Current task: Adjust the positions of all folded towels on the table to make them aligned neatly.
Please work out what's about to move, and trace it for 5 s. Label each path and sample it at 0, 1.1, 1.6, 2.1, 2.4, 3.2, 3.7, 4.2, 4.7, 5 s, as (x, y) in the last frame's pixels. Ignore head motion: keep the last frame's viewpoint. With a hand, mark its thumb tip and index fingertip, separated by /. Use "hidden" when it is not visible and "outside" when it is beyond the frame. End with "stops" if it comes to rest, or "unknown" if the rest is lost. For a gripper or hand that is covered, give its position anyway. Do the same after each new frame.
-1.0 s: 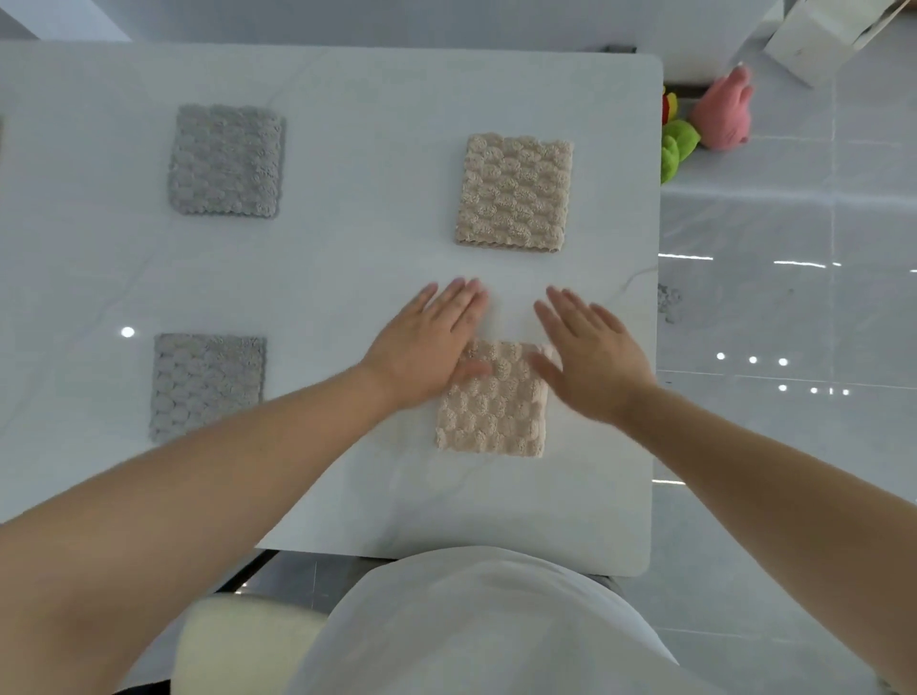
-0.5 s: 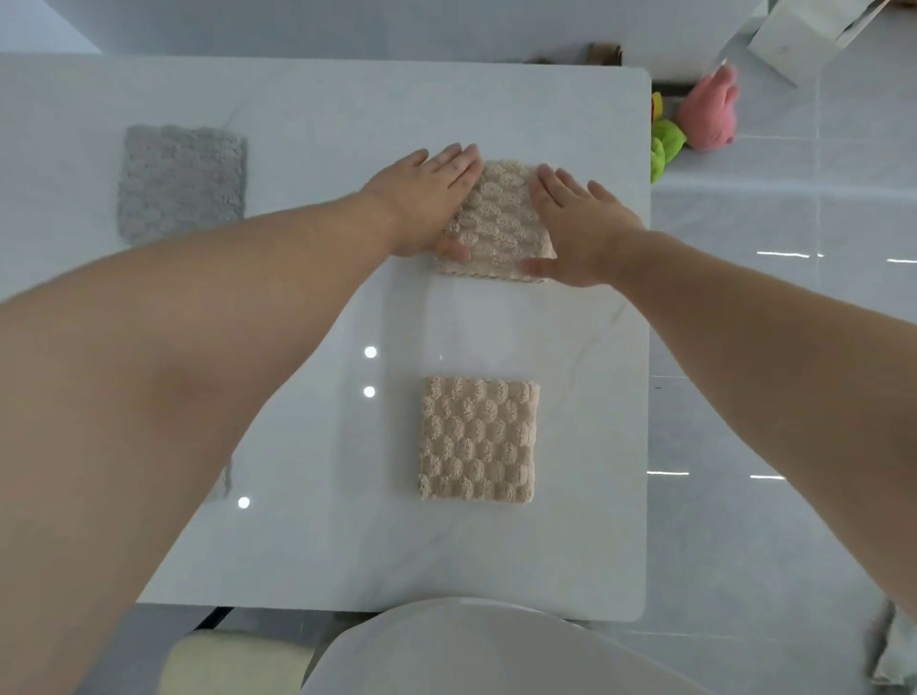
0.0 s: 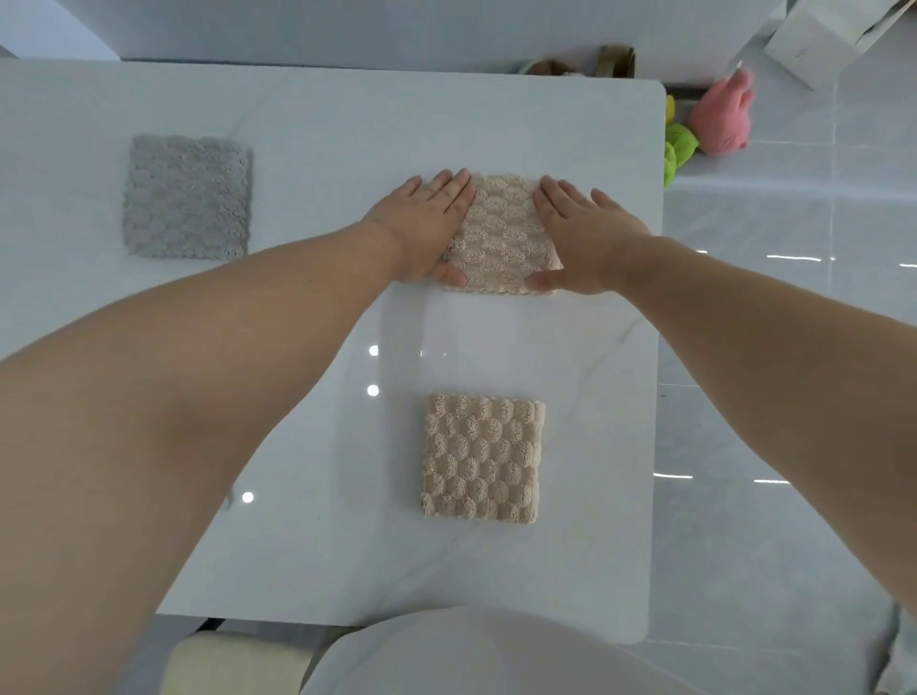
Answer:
left hand: (466, 276)/(467, 179) (148, 498)/(148, 397) (145, 495)/(151, 393) (140, 475)/(165, 372) (144, 290)/(136, 200) (163, 240)/(167, 134) (138, 218)/(119, 215) (125, 219)/(117, 224) (110, 221)/(107, 214) (147, 221)/(154, 153)
right hand: (528, 280)/(540, 184) (206, 485)/(216, 398) (188, 489)/(198, 396) (165, 456)/(207, 380) (194, 287)/(216, 221) (195, 240)/(214, 142) (185, 228)/(207, 176) (173, 248)/(200, 196) (179, 257)/(195, 206) (212, 219)/(214, 163)

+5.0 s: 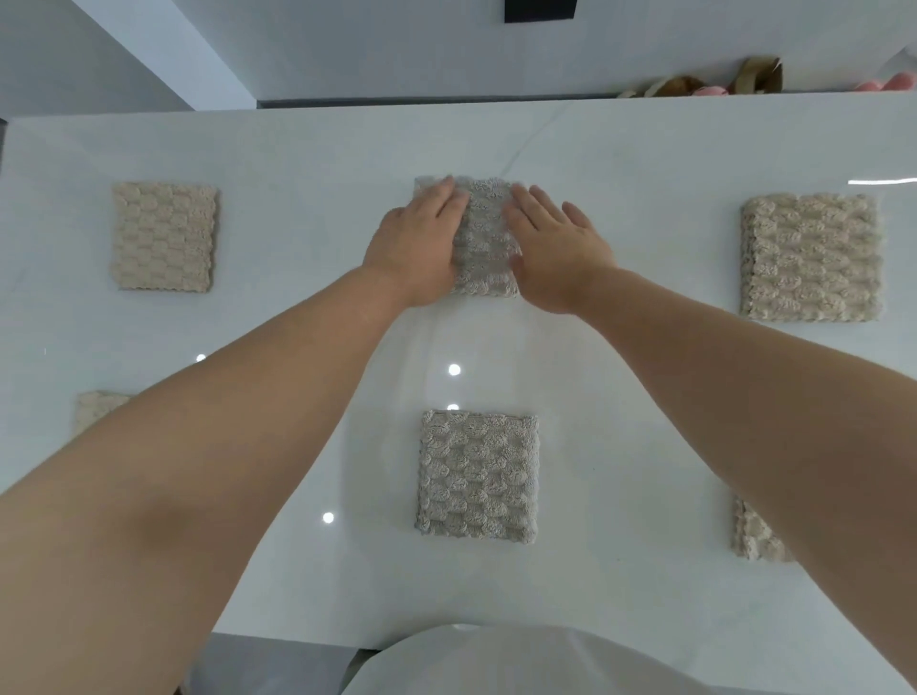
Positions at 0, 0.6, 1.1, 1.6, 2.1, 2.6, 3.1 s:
beige folded towel: (103, 413) (103, 413) (103, 413) (129, 451) stops
left hand: (446, 257)/(455, 191) (360, 363)/(380, 314) (173, 441)/(195, 403) (65, 462)/(63, 441) (93, 456)/(87, 428) (122, 479)/(128, 393) (112, 296)/(112, 235)
right hand: (513, 253)/(512, 197) (461, 338)/(445, 300) (292, 454)/(285, 419) (151, 478)/(166, 462) (157, 471)/(177, 436) (153, 484)/(172, 399) (153, 307)/(171, 251)

